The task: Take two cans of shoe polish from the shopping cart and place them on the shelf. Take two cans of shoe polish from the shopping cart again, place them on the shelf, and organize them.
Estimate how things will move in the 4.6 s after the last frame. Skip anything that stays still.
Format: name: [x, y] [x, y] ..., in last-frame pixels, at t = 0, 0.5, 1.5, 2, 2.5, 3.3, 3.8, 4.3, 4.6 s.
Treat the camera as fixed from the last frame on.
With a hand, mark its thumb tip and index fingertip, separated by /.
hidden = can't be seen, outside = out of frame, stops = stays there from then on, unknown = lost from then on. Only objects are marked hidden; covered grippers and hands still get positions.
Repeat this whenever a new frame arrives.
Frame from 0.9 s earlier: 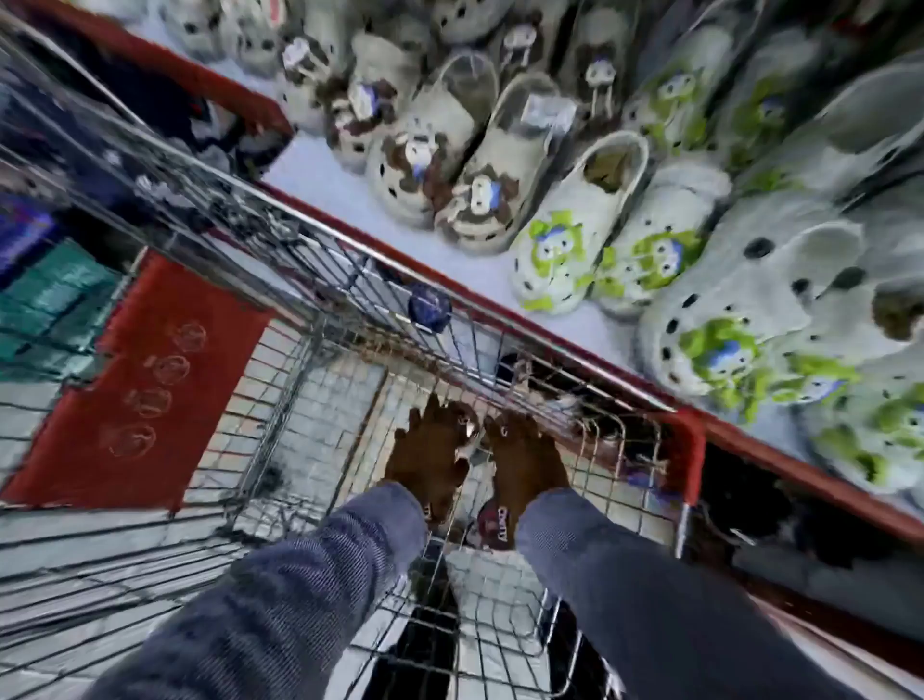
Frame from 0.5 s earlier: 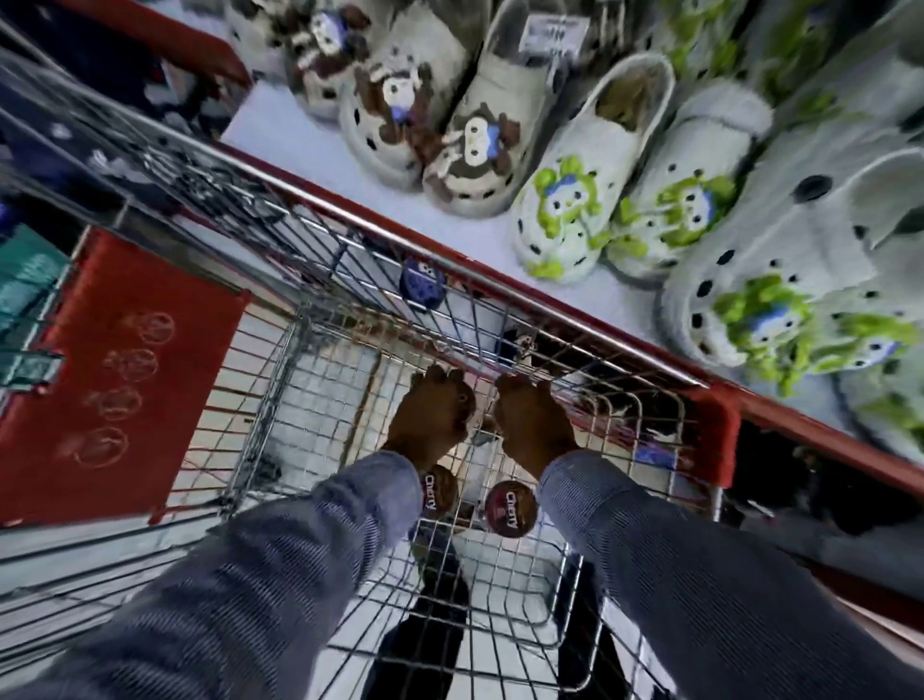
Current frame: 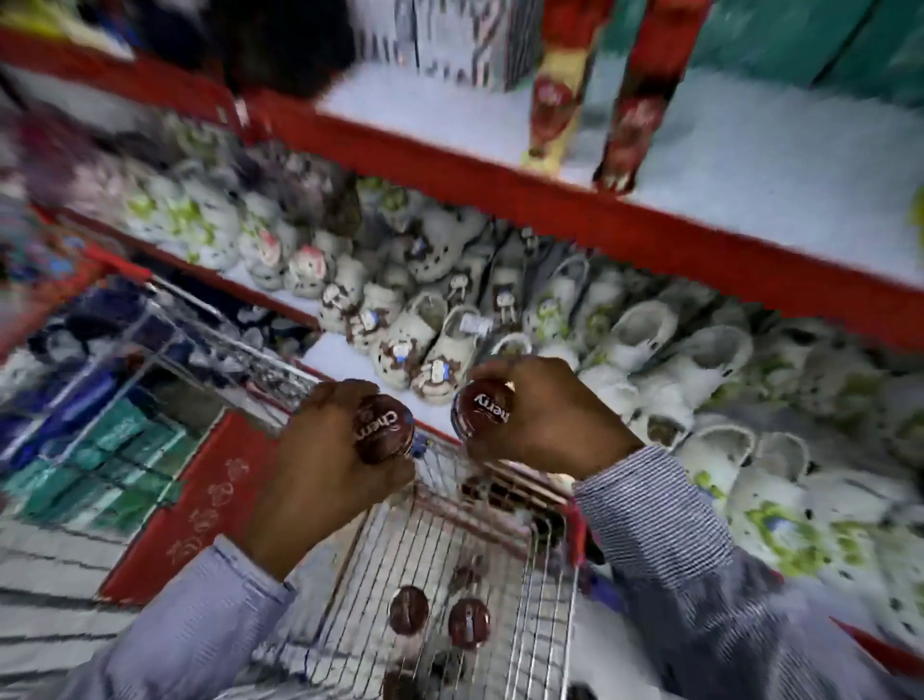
round maroon Cherry shoe polish tin: [383, 427] [687, 150] [729, 151] [719, 150] stops
round maroon Cherry shoe polish tin: [484, 410] [923, 106] [848, 157] [853, 166] stops
round maroon Cherry shoe polish tin: [409, 611] hidden hidden hidden hidden [413, 571] [478, 374] [782, 137] [754, 184]
round maroon Cherry shoe polish tin: [468, 622] [468, 622] [468, 622] [468, 622] [468, 622] [463, 578] [593, 375] outside [877, 203]
left hand: [413, 470]/[385, 421] [767, 226]/[741, 36] [762, 161]/[753, 101] [609, 431]/[623, 327] [442, 606]/[427, 550] [407, 607]/[407, 592] [494, 443]/[500, 348] [823, 197]/[793, 115] [831, 183]/[771, 106]
right hand: [468, 453]/[466, 389] [869, 191]/[893, 43] [841, 158]/[858, 113] [685, 399]/[736, 281] [467, 623]/[461, 555] [454, 605]/[460, 561] [580, 439]/[583, 358] [911, 171]/outside [880, 189]/[911, 161]

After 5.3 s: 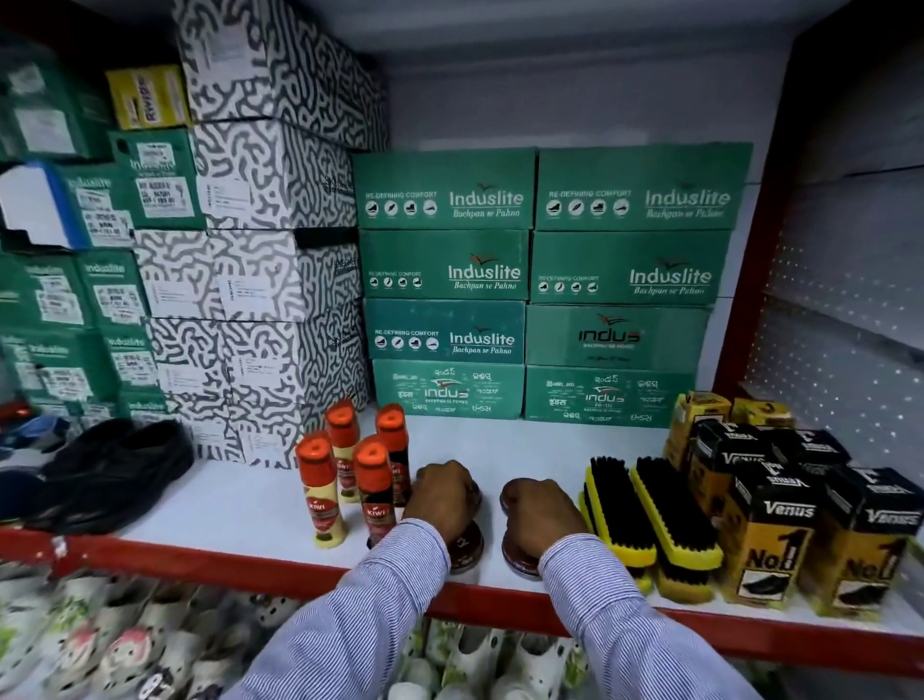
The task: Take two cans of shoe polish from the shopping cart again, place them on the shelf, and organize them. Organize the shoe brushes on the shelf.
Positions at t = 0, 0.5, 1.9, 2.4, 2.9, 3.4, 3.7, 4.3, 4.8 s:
round maroon Cherry shoe polish tin: [462, 495] [474, 495] [465, 496] [465, 496] [465, 496] [469, 495] [470, 496] [476, 499] [482, 502]
left hand: [475, 496]/[472, 497] [479, 493]/[483, 492] [490, 552]/[491, 531] [491, 548]/[486, 529] [491, 550]/[486, 533] [462, 520]/[487, 499] [463, 515]/[486, 495] [514, 516]/[526, 442] [615, 580]/[643, 503]
right hand: [521, 524]/[510, 519] [519, 517]/[503, 513] [529, 561]/[506, 562] [526, 561]/[506, 561] [527, 560]/[503, 560] [518, 528]/[505, 515] [521, 526]/[511, 507] [580, 506]/[576, 435] [672, 576]/[664, 504]

